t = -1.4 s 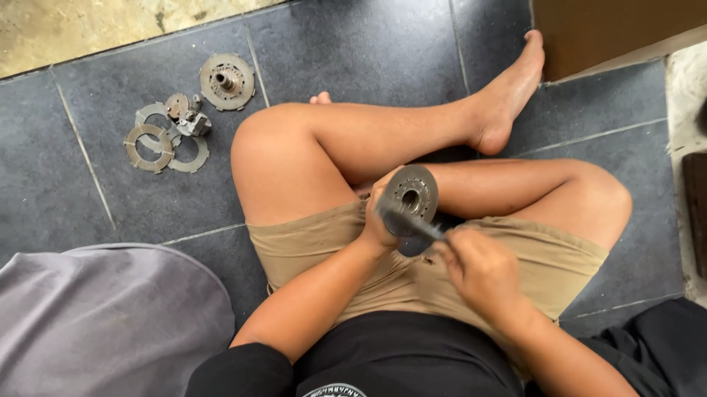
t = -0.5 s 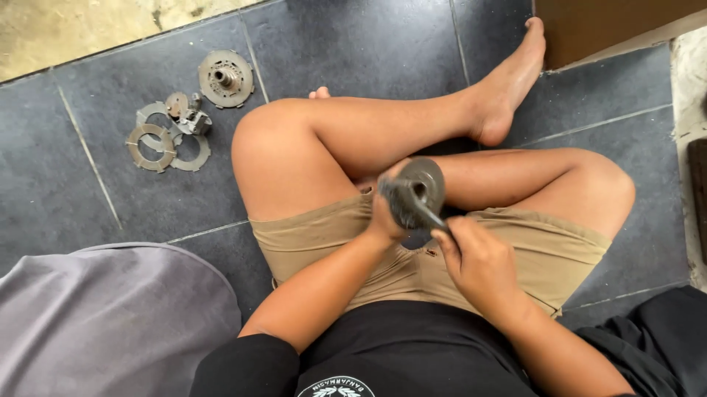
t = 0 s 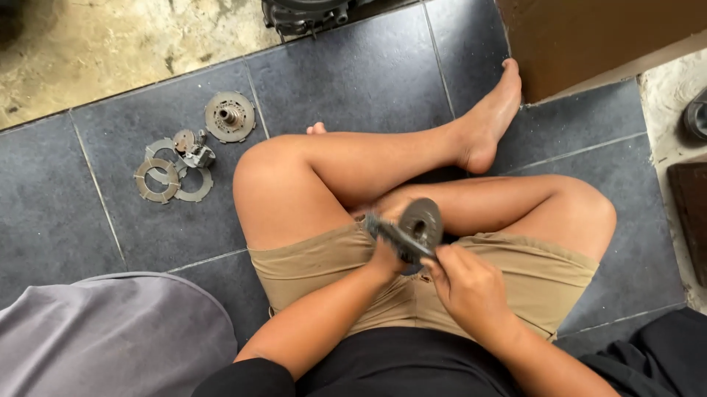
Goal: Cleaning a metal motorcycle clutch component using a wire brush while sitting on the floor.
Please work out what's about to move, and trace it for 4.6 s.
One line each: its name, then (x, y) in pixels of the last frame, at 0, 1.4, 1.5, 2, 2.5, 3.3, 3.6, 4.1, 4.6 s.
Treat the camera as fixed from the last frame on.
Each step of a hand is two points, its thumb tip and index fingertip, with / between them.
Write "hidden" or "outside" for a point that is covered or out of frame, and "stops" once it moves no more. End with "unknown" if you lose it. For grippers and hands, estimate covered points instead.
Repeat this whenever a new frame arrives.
round metal clutch hub: (419, 230) (399, 227) (398, 229) (404, 239) (399, 231) (381, 222) (376, 221) (391, 226) (392, 226)
wire brush with red handle: (404, 241) (415, 215) (427, 208) (418, 202) (424, 218) (420, 237) (424, 240) (437, 222) (422, 218)
left hand: (432, 256)/(416, 223) (422, 231)/(422, 217) (417, 225)/(407, 214) (412, 239)/(393, 216) (409, 220)/(405, 214) (396, 218)/(408, 213) (393, 218)/(405, 214) (400, 221)/(411, 220) (407, 222)/(418, 224)
right hand: (430, 263)/(437, 259) (431, 234)/(444, 234) (437, 232)/(449, 234) (428, 229)/(442, 237) (426, 239)/(446, 255) (436, 250)/(437, 270) (437, 254)/(435, 271) (449, 242)/(441, 259) (435, 242)/(431, 259)

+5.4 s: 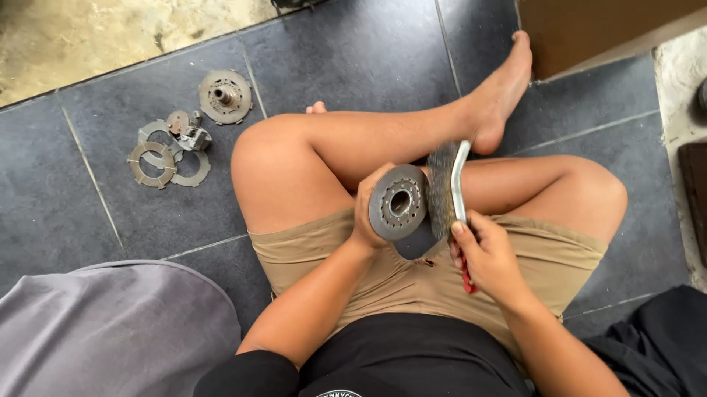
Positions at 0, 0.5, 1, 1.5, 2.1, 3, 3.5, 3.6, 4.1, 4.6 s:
round metal clutch hub: (399, 203) (398, 203) (417, 228) (410, 207) (410, 205) (409, 207) (407, 203) (410, 212) (403, 205) (411, 200)
wire brush with red handle: (452, 198) (444, 194) (433, 189) (458, 180) (440, 180) (416, 195) (406, 199) (430, 182) (418, 186) (434, 181)
left hand: (413, 197)/(423, 204) (430, 202)/(433, 199) (444, 228)/(436, 207) (417, 201)/(431, 199) (395, 185)/(415, 198) (416, 198)/(415, 189) (423, 195)/(418, 197) (426, 203)/(420, 211) (410, 190)/(415, 173) (414, 195)/(420, 186)
right hand: (456, 214)/(453, 237) (458, 212)/(459, 235) (456, 211)/(462, 236) (467, 206)/(473, 231) (445, 206)/(458, 222) (437, 221)/(451, 223) (431, 221)/(444, 224) (442, 214)/(455, 217) (436, 212)/(450, 219) (449, 211)/(466, 221)

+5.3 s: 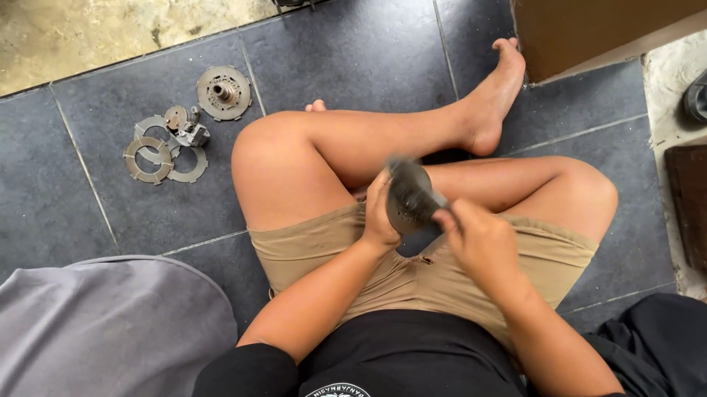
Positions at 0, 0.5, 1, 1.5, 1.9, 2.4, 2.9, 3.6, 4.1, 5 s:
wire brush with red handle: (419, 192) (404, 196) (399, 194) (407, 200) (431, 190) (423, 193) (419, 194) (418, 205) (418, 210) (425, 187)
left hand: (401, 195)/(404, 179) (397, 183)/(402, 204) (389, 180)/(398, 194) (388, 179)/(403, 187) (398, 186)/(410, 178) (389, 178)/(402, 184) (389, 175)/(399, 183) (396, 171)/(409, 183) (394, 169)/(396, 187) (386, 170)/(397, 180)
right hand: (434, 215)/(455, 226) (423, 217)/(439, 223) (421, 214)/(438, 219) (425, 220)/(447, 232) (439, 217)/(455, 231) (440, 213)/(459, 231) (437, 217)/(458, 230) (439, 217)/(465, 230) (437, 222)/(461, 231) (437, 216)/(461, 225)

